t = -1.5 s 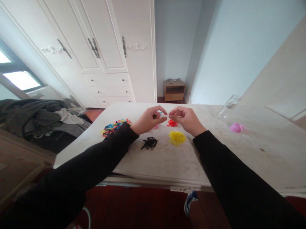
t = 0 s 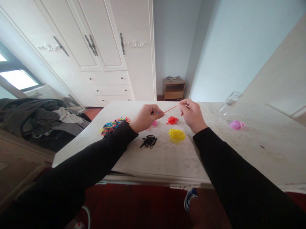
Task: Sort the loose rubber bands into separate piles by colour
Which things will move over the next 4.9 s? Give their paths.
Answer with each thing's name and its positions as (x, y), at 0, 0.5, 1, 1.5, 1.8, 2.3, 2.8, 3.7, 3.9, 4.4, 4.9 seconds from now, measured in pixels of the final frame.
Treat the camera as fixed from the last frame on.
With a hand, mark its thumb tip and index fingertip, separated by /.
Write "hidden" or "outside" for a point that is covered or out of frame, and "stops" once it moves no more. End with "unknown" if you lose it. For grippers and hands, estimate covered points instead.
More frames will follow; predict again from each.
left hand: (166, 115)/(161, 117) (164, 114)/(161, 116) (165, 115)/(164, 115) (166, 114)/(163, 115) (167, 114)/(164, 114) (165, 114)/(163, 116) (167, 114)/(164, 113) (162, 102)/(167, 114) (164, 104)/(169, 117) (166, 109)/(171, 119) (167, 113)/(168, 122)
right hand: (179, 105)/(180, 108) (175, 107)/(176, 109) (171, 110)/(172, 112) (170, 111)/(172, 112) (170, 111)/(172, 112) (183, 102)/(183, 105) (175, 109)/(176, 111) (167, 115)/(169, 117) (162, 121)/(162, 120) (163, 124)/(165, 126) (165, 121)/(166, 123)

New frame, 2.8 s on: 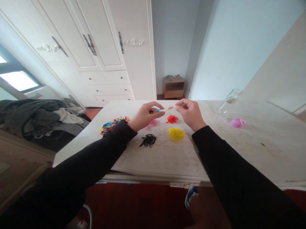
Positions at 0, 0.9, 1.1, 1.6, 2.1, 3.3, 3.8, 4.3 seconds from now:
black rubber band: hidden hidden hidden (159, 124) (159, 124) (168, 110) (167, 112) (167, 114)
left hand: (166, 113)/(163, 112) (160, 100)/(166, 113) (163, 103)/(168, 115) (165, 108)/(170, 118) (166, 111)/(167, 121) (157, 119)/(163, 118) (165, 115)/(163, 115) (165, 115)/(163, 115)
right hand: (174, 108)/(175, 110) (167, 114)/(168, 115) (161, 120)/(161, 119) (163, 123)/(165, 124) (164, 120)/(165, 122) (171, 110)/(172, 112) (171, 111)/(171, 112) (170, 111)/(171, 114)

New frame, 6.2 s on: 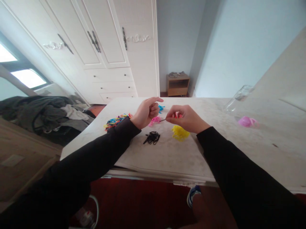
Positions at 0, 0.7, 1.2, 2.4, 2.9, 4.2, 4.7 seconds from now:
left hand: (162, 100)/(162, 103) (160, 106)/(162, 103) (162, 108)/(162, 105) (166, 115)/(168, 113) (166, 114)/(165, 115) (162, 106)/(167, 108) (163, 114)/(169, 110)
right hand: (166, 119)/(168, 120) (164, 121)/(164, 123) (164, 126)/(162, 126) (171, 115)/(171, 117) (178, 111)/(178, 112) (180, 120)/(180, 121) (176, 114)/(178, 115)

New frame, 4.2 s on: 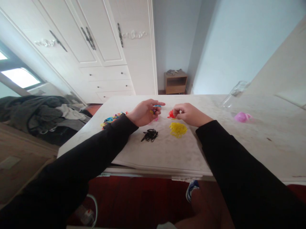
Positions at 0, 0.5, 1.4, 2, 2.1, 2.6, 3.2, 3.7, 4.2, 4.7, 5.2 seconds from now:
black rubber band: hidden (161, 112) (165, 115) (168, 110) (167, 110) (167, 110) (167, 108) (167, 108) (176, 103) (163, 112) hidden
left hand: (159, 103)/(165, 105) (160, 111)/(166, 107) (167, 120)/(172, 113) (164, 109)/(166, 111) (164, 108)/(165, 111) (167, 110)/(166, 112) (166, 108)/(165, 110) (166, 107)/(163, 111) (166, 111)/(163, 112) (160, 101)/(160, 104) (153, 100)/(159, 101)
right hand: (177, 116)/(177, 118) (173, 111)/(175, 112) (166, 117)/(168, 117) (168, 113)/(170, 113) (167, 113)/(169, 113) (165, 113)/(168, 113) (167, 108)/(170, 108) (169, 107)/(171, 107) (186, 95)/(189, 90) (165, 113)/(169, 106) (156, 128)/(158, 125)

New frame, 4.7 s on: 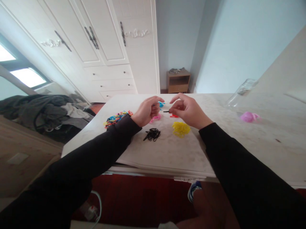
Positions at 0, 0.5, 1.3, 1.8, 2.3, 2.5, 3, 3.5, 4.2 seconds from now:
yellow rubber band: hidden (152, 111) (159, 112) (173, 107) (181, 122) hidden hidden hidden hidden
blue rubber band: hidden hidden hidden hidden hidden hidden (166, 113) (170, 108) (155, 105)
left hand: (163, 100)/(162, 103) (156, 99)/(161, 100) (164, 102)/(170, 106) (161, 112)/(170, 102) (163, 109)/(169, 101) (164, 106)/(170, 103) (167, 119)/(176, 107) (168, 110)/(170, 109) (156, 100)/(154, 100)
right hand: (168, 112)/(171, 105) (158, 127)/(160, 125) (163, 113)/(164, 116) (176, 109)/(178, 110) (183, 123)/(184, 123) (178, 116)/(182, 117) (168, 116)/(167, 114) (173, 109)/(173, 110) (175, 108)/(176, 108)

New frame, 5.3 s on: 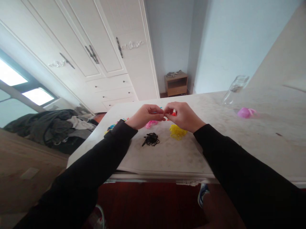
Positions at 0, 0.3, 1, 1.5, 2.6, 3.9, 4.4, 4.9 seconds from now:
small bunch of mixed-colour rubber bands: hidden hidden hidden (126, 122) (122, 119) (166, 105) (167, 108) (166, 109)
left hand: (165, 117)/(164, 115) (162, 112)/(160, 113) (130, 117)/(130, 116) (127, 122)/(126, 121) (123, 120)/(122, 119) (167, 106)/(167, 106) (168, 108)/(169, 109) (168, 109)/(167, 109)
right hand: (166, 115)/(166, 117) (164, 112)/(167, 111) (174, 111)/(175, 112) (174, 112)/(175, 113) (174, 114)/(175, 116) (167, 109)/(172, 107) (165, 110)/(171, 109) (167, 111)/(170, 111)

